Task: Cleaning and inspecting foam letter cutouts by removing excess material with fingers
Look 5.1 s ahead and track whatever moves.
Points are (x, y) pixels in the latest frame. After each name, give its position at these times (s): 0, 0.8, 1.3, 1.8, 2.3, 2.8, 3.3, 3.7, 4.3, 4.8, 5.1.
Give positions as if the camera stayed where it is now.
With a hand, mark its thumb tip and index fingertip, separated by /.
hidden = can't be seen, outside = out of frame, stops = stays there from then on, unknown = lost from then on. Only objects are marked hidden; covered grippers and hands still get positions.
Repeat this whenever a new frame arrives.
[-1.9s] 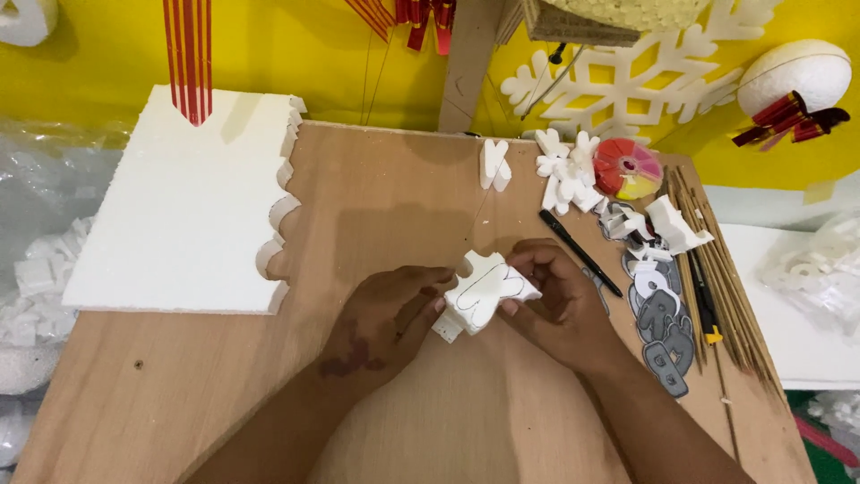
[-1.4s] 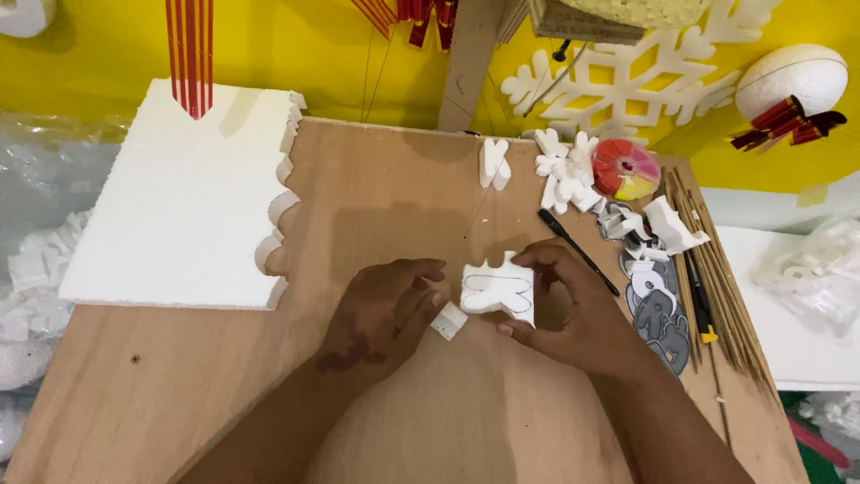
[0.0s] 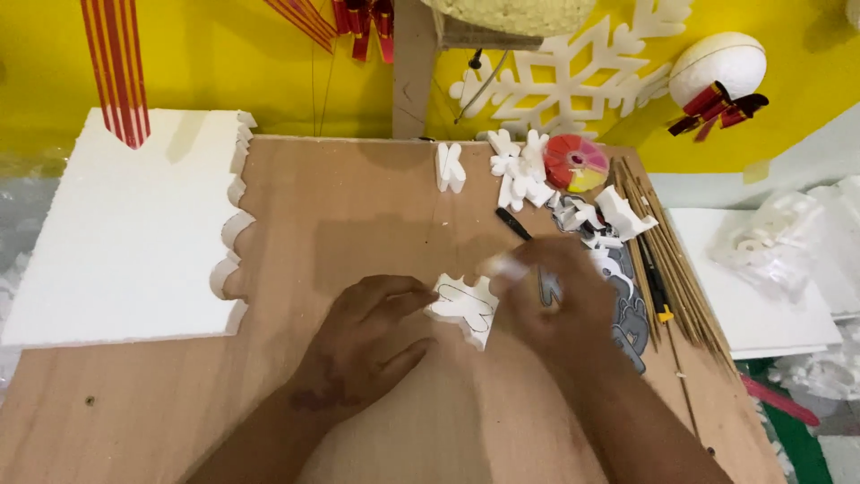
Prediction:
foam block with traced letter K: (465, 308) (458, 322) (456, 323) (456, 323) (456, 323) (451, 328) (440, 330) (444, 311) (432, 272) (431, 265) (430, 263)
small foam offcut block: (504, 268) (550, 231) (550, 231) (550, 231) (550, 231) (515, 212) (533, 220) (548, 227) stops
black marker pen: (516, 226) (516, 226) (516, 226) (524, 247) stops
white foam letter K: (519, 186) (519, 186) (519, 186) (500, 217) (508, 215) stops
left hand: (428, 339)/(431, 297) (432, 366)/(453, 329) (433, 365)/(446, 339) (430, 364)/(446, 339) (430, 363)/(444, 340) (426, 360)/(437, 341) (419, 345)/(415, 299) (408, 346)/(405, 336) (413, 311)/(407, 266) (409, 303)/(407, 285) (407, 299)/(408, 280)
right hand: (503, 271)/(507, 263) (585, 222)/(585, 199) (520, 148)/(516, 121) (498, 189)/(496, 163) (540, 197)/(537, 181) (492, 233)/(497, 190) (484, 268)/(479, 256) (450, 359)/(437, 276) (440, 304)/(441, 260) (444, 294)/(438, 251) (445, 292)/(440, 251)

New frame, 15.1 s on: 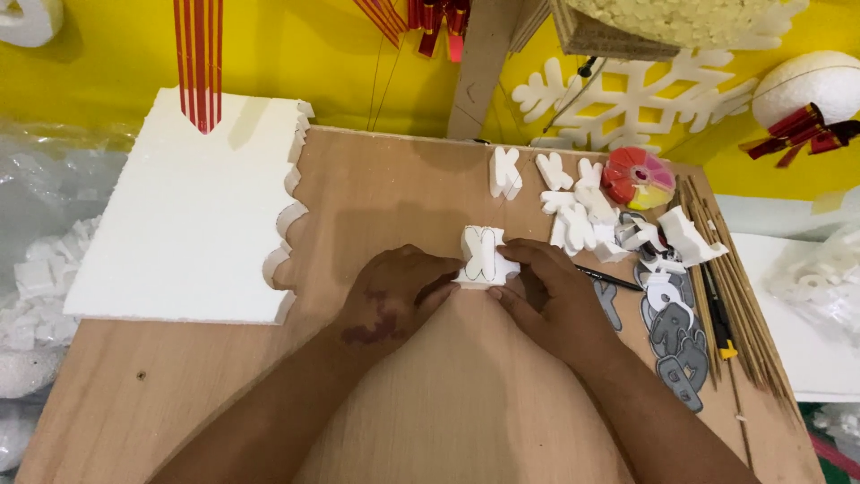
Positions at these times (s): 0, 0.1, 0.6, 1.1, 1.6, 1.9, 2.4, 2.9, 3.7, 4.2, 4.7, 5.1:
left hand: (454, 285)/(464, 265) (453, 285)/(464, 266) (452, 285)/(463, 267) (453, 288)/(465, 270) (450, 288)/(463, 269) (452, 289)/(466, 271) (454, 289)/(466, 274) (454, 290)/(468, 273) (455, 293)/(467, 274) (457, 293)/(470, 277) (455, 296)/(468, 276) (458, 295)/(466, 284)

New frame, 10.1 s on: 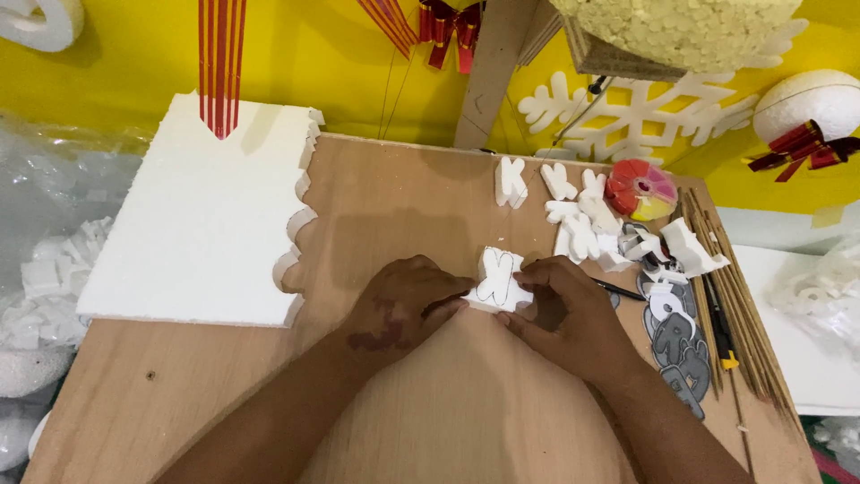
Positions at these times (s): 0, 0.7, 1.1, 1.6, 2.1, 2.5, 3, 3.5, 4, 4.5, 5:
foam block with traced letter K: (499, 278) (499, 280) (499, 303) (495, 306) (484, 306) (475, 313) (482, 337) (484, 317) (503, 308) (506, 327) (506, 329)
thin foam scrap: hidden hidden hidden (525, 275) (594, 258) (596, 266) (608, 283) stops
left hand: (463, 302)/(479, 287) (465, 300)/(478, 282) (463, 308)/(480, 294) (469, 313)/(487, 269) (477, 325)/(475, 289) (462, 333)/(456, 292) (460, 322)/(461, 274) (476, 343)/(456, 300) (480, 356)/(476, 319) (462, 314)/(461, 288) (466, 319)/(473, 303)
right hand: (508, 319)/(517, 277) (507, 316)/(519, 278) (514, 325)/(532, 313) (519, 295)/(518, 263) (597, 247)/(580, 233) (593, 272)/(611, 242) (519, 334)/(505, 317) (517, 337)/(524, 285) (509, 350)/(514, 269) (507, 376)/(514, 286) (515, 378)/(510, 290)

